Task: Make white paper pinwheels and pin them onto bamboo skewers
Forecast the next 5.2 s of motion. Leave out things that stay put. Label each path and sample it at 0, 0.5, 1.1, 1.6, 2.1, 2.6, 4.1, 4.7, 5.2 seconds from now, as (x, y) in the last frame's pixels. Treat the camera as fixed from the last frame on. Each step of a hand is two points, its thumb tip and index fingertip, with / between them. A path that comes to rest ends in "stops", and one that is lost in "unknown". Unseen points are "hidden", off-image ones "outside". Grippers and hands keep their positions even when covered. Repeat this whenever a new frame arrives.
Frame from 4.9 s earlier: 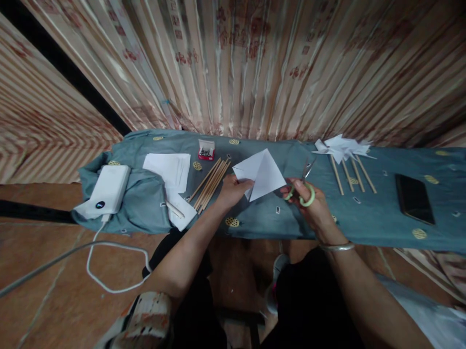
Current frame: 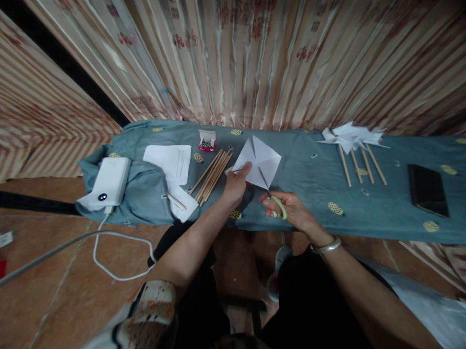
white paper square: (256, 162) (256, 162) (244, 154) (266, 180) (261, 160) (259, 150) stops
green-handled scissors: (271, 197) (270, 196) (277, 194) (297, 173) (290, 167) (280, 183) (271, 188) stops
left hand: (254, 161)/(252, 164) (254, 161)/(252, 164) (242, 153)/(240, 155) (267, 175)/(261, 175) (270, 170)/(258, 177) (263, 160)/(257, 159) (262, 158)/(259, 160) (263, 159)/(260, 164) (262, 159)/(259, 165)
right hand: (262, 201)/(262, 205) (259, 203)/(262, 206) (270, 197)/(268, 205) (278, 186)/(283, 178) (269, 171)/(278, 169) (263, 182)/(264, 182) (264, 190)/(257, 196) stops

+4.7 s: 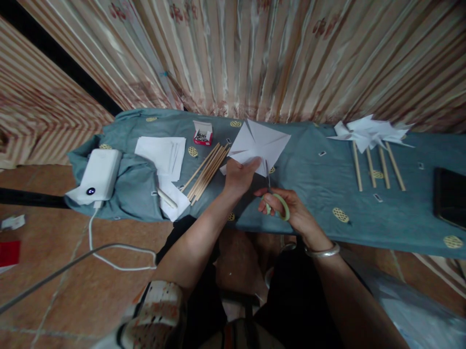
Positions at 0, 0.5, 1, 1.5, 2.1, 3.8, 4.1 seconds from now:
right hand: (263, 195)/(256, 199) (261, 195)/(255, 199) (259, 197)/(257, 199) (257, 200)/(258, 198) (258, 201)/(261, 199) stops

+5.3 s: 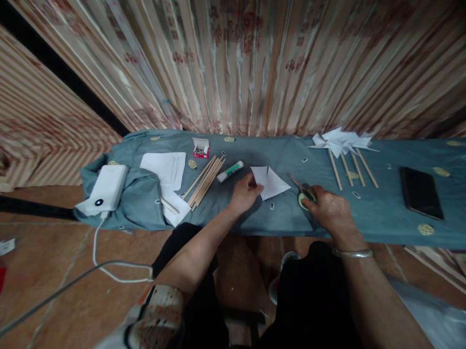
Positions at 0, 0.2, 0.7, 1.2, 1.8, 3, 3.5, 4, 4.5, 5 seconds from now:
green and white glue stick: (231, 172) (231, 172) (232, 172) (243, 174) (258, 174) (275, 165) (268, 165) (264, 165) (260, 165) (259, 166)
white glue stick cap: (221, 178) (221, 178) (224, 177) (231, 176) (242, 181) (235, 182) stops
left hand: (262, 187)/(263, 181) (254, 179)/(254, 172) (225, 180)/(227, 171) (237, 177)/(238, 170) (248, 182)/(246, 179) (269, 210)/(270, 195) stops
right hand: (304, 198)/(309, 189) (303, 198)/(308, 189) (303, 195)/(307, 190) (271, 196)/(266, 194) (266, 177)/(266, 181) (273, 178)/(277, 182) (267, 179)/(274, 182) (265, 178)/(272, 181) (262, 178)/(269, 181) (261, 180)/(268, 184)

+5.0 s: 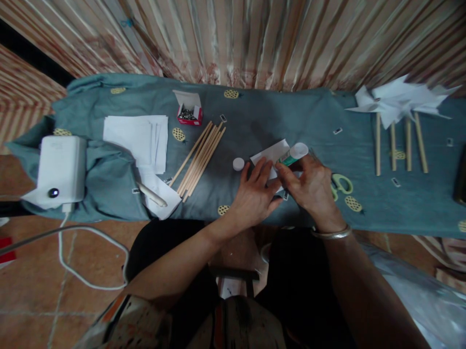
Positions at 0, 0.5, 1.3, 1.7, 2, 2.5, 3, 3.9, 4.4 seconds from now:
green and white glue stick: (293, 157) (311, 149) (297, 154) (300, 157) (300, 160) (296, 161) (292, 159) (291, 156) (305, 156)
right hand: (277, 163)/(284, 167) (290, 156)/(293, 159) (282, 161)/(288, 163) (284, 164)/(291, 165) (284, 166)/(290, 168) (281, 168)/(286, 168) (280, 168)/(284, 166) (277, 164)/(283, 163) (289, 162)/(297, 163)

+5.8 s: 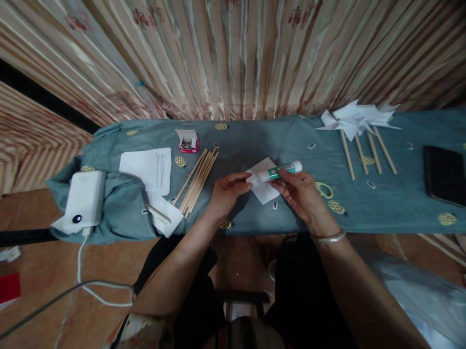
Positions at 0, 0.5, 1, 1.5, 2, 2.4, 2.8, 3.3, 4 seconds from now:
green and white glue stick: (278, 172) (276, 175) (268, 179) (244, 180) (222, 177) stops
white glue stick cap: (250, 179) (252, 181) (249, 184) (229, 188) (208, 185) stops
left hand: (255, 185)/(250, 176) (255, 186)/(252, 176) (253, 190)/(252, 182) (238, 190)/(235, 182) (240, 196)/(247, 187) (260, 198)/(262, 195) (265, 203)/(264, 202) (267, 207)/(267, 205) (267, 206)/(268, 204)
right hand: (279, 171)/(278, 173) (274, 173)/(277, 177) (265, 178)/(267, 180) (254, 183)/(258, 183) (282, 192)/(272, 186) (284, 195)/(269, 187) (287, 200)/(273, 191) (280, 201)/(266, 193) (283, 198)/(274, 194)

